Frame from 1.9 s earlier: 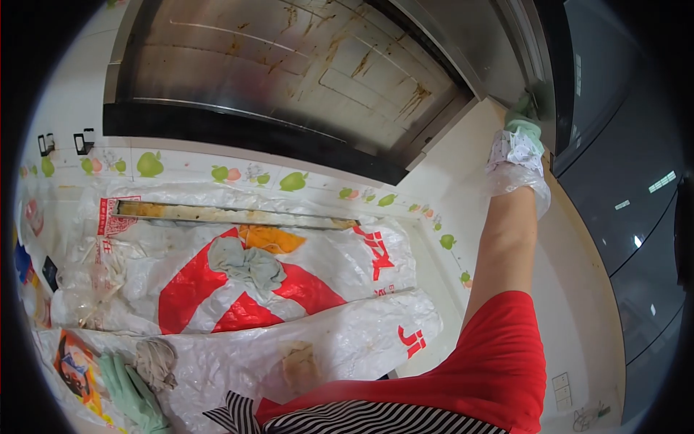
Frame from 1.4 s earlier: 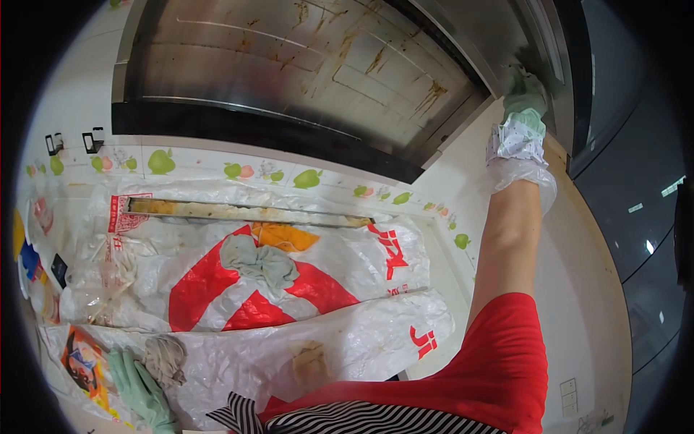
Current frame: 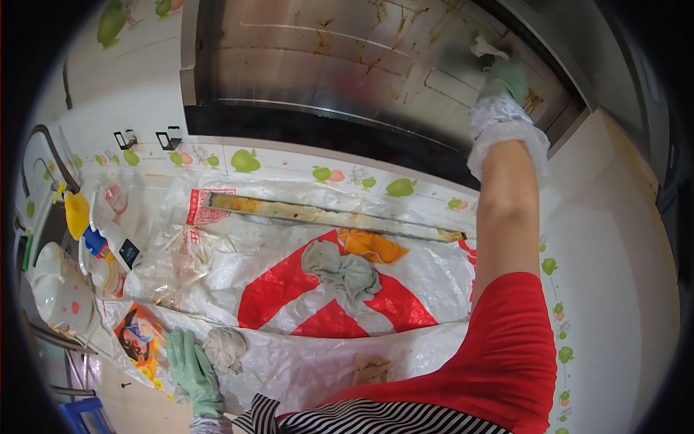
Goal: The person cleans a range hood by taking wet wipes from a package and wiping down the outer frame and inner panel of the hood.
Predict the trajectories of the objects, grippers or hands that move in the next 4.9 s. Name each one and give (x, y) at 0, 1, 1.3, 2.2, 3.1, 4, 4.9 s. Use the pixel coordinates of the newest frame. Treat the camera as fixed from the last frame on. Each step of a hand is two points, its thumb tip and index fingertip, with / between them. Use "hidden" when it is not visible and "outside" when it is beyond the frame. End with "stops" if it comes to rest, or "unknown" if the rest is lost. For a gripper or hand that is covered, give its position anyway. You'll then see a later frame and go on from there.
grease-stained wet wipe: (487, 49) outside (415, 2) (361, 6) (344, 75) (411, 115) (522, 112)
right hand: (495, 52)/(497, 46) (418, 4)/outside (425, 8)/(427, 6) (357, 1)/outside (342, 69)/(344, 56) (423, 93)/(422, 101) (526, 107)/(529, 105)

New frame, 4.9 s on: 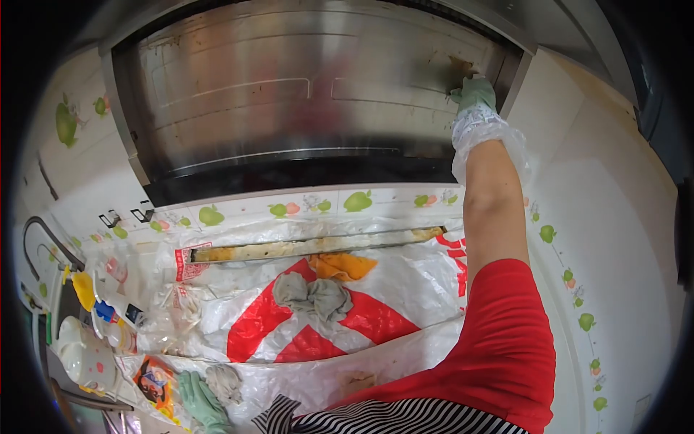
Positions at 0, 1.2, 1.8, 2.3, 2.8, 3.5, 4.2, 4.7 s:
orange wet wipe package: (156, 386) (156, 386) (167, 418) (178, 405) (174, 402) (179, 396) (178, 400) (170, 411)
left hand: (203, 385)/(195, 378) (187, 397)/(179, 391) (166, 421)/(160, 413) (184, 418)/(174, 410) (157, 431)/(156, 431) (163, 428)/(164, 422) (162, 431)/(168, 429) (158, 421)/(165, 421)
right hand: (461, 77)/(466, 74) (190, 320)/(181, 309) (191, 381)/(188, 375) (165, 382)/(172, 370) (169, 379)/(172, 367) (176, 415)/(179, 409) (183, 409)/(183, 405) (155, 406)/(158, 409)

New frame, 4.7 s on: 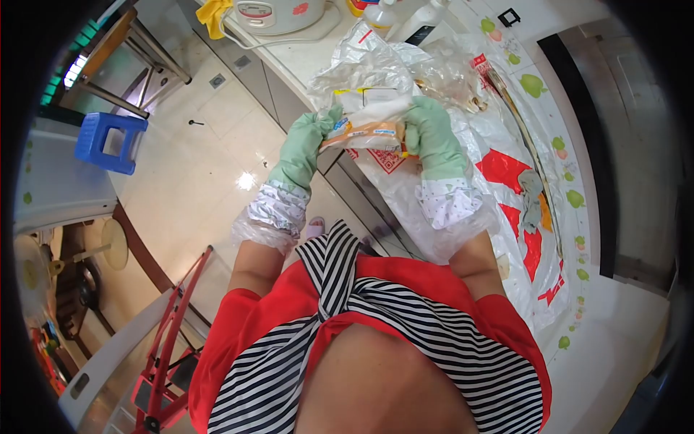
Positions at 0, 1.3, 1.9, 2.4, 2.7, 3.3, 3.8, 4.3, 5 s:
orange wet wipe package: (367, 122) (445, 80) (467, 81) (459, 83) stops
white wet wipe: (382, 110) (504, 132) (538, 174) (420, 109) (382, 104) (387, 98) (406, 113) (411, 118) (405, 124)
left hand: (333, 112)/(336, 121) (414, 86)/(406, 71) (454, 109)/(467, 94) (396, 75)/(415, 86) (375, 88)/(383, 90) (393, 107)/(402, 105) (390, 101)/(399, 106) (392, 98)/(399, 102) (396, 103)/(402, 104)
right hand: (407, 112)/(398, 115) (518, 148)/(516, 172) (548, 189)/(541, 217) (449, 118)/(442, 123) (398, 114)/(397, 117) (392, 111)/(392, 121) (420, 109)/(416, 123) (425, 122)/(419, 130) (418, 112)/(414, 130)

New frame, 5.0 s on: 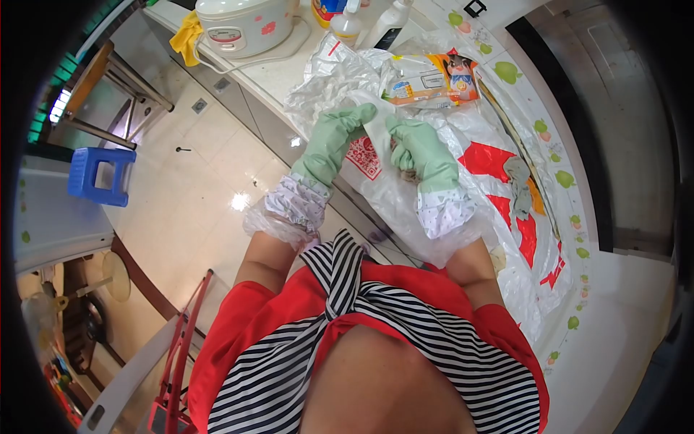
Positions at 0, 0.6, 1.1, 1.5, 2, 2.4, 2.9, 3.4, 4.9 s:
white wet wipe: (381, 130) (379, 144) (383, 146) (384, 133) (445, 118) (449, 140) (576, 159) (633, 179) hidden
white wet wipe: hidden hidden hidden hidden (360, 128) (348, 108) stops
left hand: (369, 110)/(375, 110) (369, 116)/(376, 112) (385, 116)/(385, 118) (371, 108)/(378, 108) (339, 112)/(333, 115) (457, 115)/(473, 108) (504, 137)/(512, 150) (433, 164)/(428, 133) (416, 158)/(413, 128)
right hand: (392, 117)/(391, 135) (392, 120)/(386, 123) (398, 125)/(390, 129) (404, 123)/(393, 127) (489, 111)/(481, 151) (464, 125)/(454, 117) (500, 162)/(497, 154) (645, 182)/(634, 176) unknown

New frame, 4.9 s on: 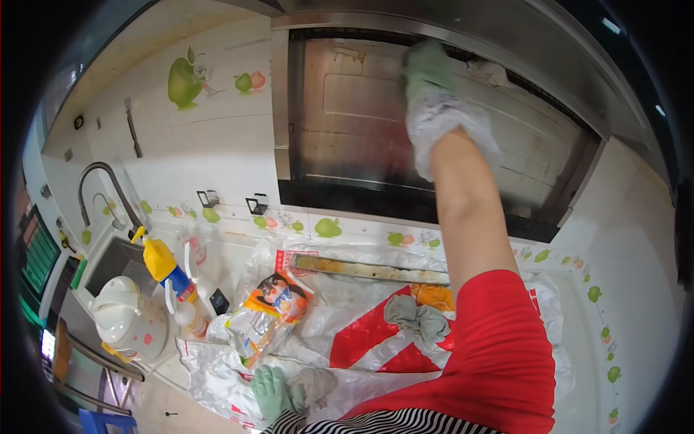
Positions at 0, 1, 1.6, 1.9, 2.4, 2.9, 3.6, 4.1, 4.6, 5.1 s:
white wet wipe: (488, 73) (468, 215) (471, 134) (378, 124) (372, 74) (378, 46) (328, 50) (364, 154) (346, 149) (464, 141)
right hand: (423, 40)/(425, 47) (464, 214)/(475, 203) (476, 128)/(477, 136) (396, 104)/(402, 100) (387, 71)/(391, 74) (386, 41)/(393, 45) (335, 43)/(339, 43) (368, 153)/(368, 152) (348, 144)/(360, 143) (460, 147)/(464, 144)

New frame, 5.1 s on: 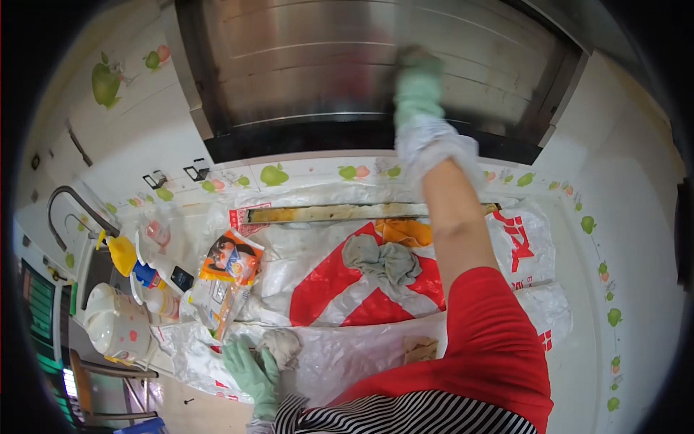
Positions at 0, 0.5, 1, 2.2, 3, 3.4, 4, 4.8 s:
white wet wipe: (408, 54) (511, 84) (529, 82) (546, 38) (454, 86) (525, 114) (378, 81) (359, 105)
right hand: (404, 62)/(410, 58) (509, 70)/(506, 74) (528, 73)/(519, 79) (547, 34)/(549, 39) (462, 87)/(465, 96) (515, 112)/(520, 111) (383, 87)/(387, 90) (360, 101)/(371, 104)

